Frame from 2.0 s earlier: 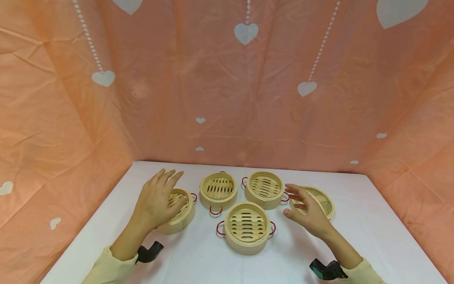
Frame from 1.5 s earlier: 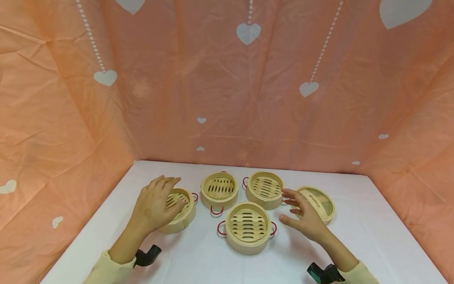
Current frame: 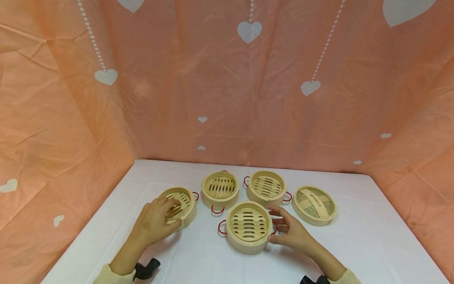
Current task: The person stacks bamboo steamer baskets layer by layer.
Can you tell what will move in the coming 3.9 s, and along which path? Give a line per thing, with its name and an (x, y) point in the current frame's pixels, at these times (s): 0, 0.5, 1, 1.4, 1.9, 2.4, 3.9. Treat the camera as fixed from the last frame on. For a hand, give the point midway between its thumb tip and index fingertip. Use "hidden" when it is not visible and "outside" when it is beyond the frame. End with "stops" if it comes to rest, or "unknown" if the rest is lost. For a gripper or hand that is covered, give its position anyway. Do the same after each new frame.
bamboo steamer basket with red handles: (177, 208) (177, 208) (176, 208) (176, 208) (175, 206) (175, 201) (197, 195)
left hand: (176, 213) (176, 218) (175, 220) (176, 220) (175, 216) (175, 213) (199, 211)

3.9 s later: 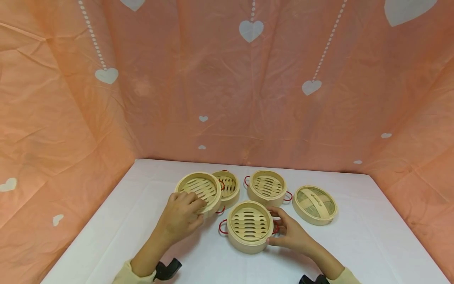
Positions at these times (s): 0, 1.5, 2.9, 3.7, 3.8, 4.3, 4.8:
bamboo steamer basket with red handles: (199, 195) (227, 202) (243, 210) (248, 213) (249, 214) stops
left hand: (200, 211) (225, 222) (239, 230) (243, 233) stops

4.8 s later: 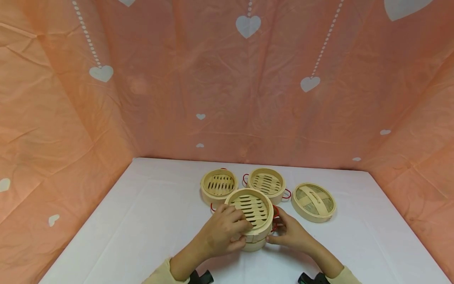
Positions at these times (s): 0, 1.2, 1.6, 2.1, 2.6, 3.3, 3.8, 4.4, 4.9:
left hand: (244, 234) (241, 231) (221, 214) (209, 204) (208, 200) (211, 197) stops
right hand: (263, 221) (264, 217) (261, 214) stops

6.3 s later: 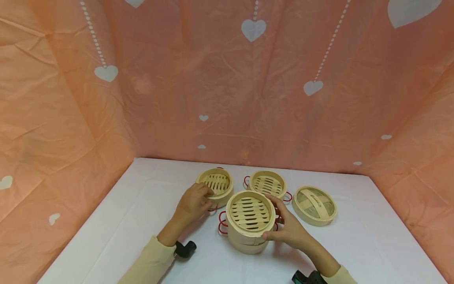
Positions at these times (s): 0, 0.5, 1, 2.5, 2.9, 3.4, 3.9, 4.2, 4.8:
bamboo steamer basket with red handles: (215, 186) (214, 183) (212, 179) (219, 175) (224, 179) (234, 185) (242, 192) (245, 195) (248, 198)
left hand: (208, 198) (206, 195) (204, 191) (209, 192) (212, 195) (221, 202) (227, 208) (229, 210) (231, 213)

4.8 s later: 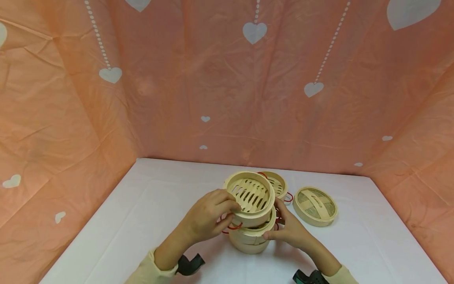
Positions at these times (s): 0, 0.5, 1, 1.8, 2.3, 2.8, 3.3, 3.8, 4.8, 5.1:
bamboo steamer basket with red handles: (249, 198) (251, 200) (253, 202) (254, 205) stops
right hand: (262, 213) (262, 214) (263, 214) (263, 214) (265, 215) (269, 213) (277, 205) (280, 202) (273, 198) (272, 198)

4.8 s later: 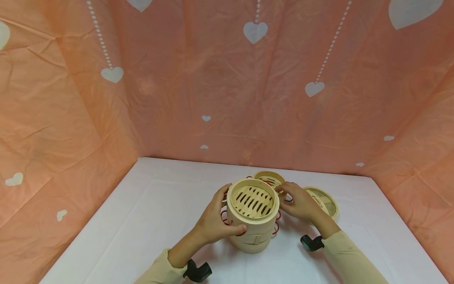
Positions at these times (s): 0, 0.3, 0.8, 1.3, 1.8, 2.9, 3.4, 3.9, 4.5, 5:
bamboo steamer basket with red handles: (271, 181) (271, 181) (271, 181) (270, 180) (271, 179) (274, 171) (275, 170) (276, 169) (279, 164) (278, 163)
right hand: (274, 197) (272, 198) (271, 200) (270, 199) (268, 193) (273, 182) (275, 180) (278, 177) (281, 173) (281, 173)

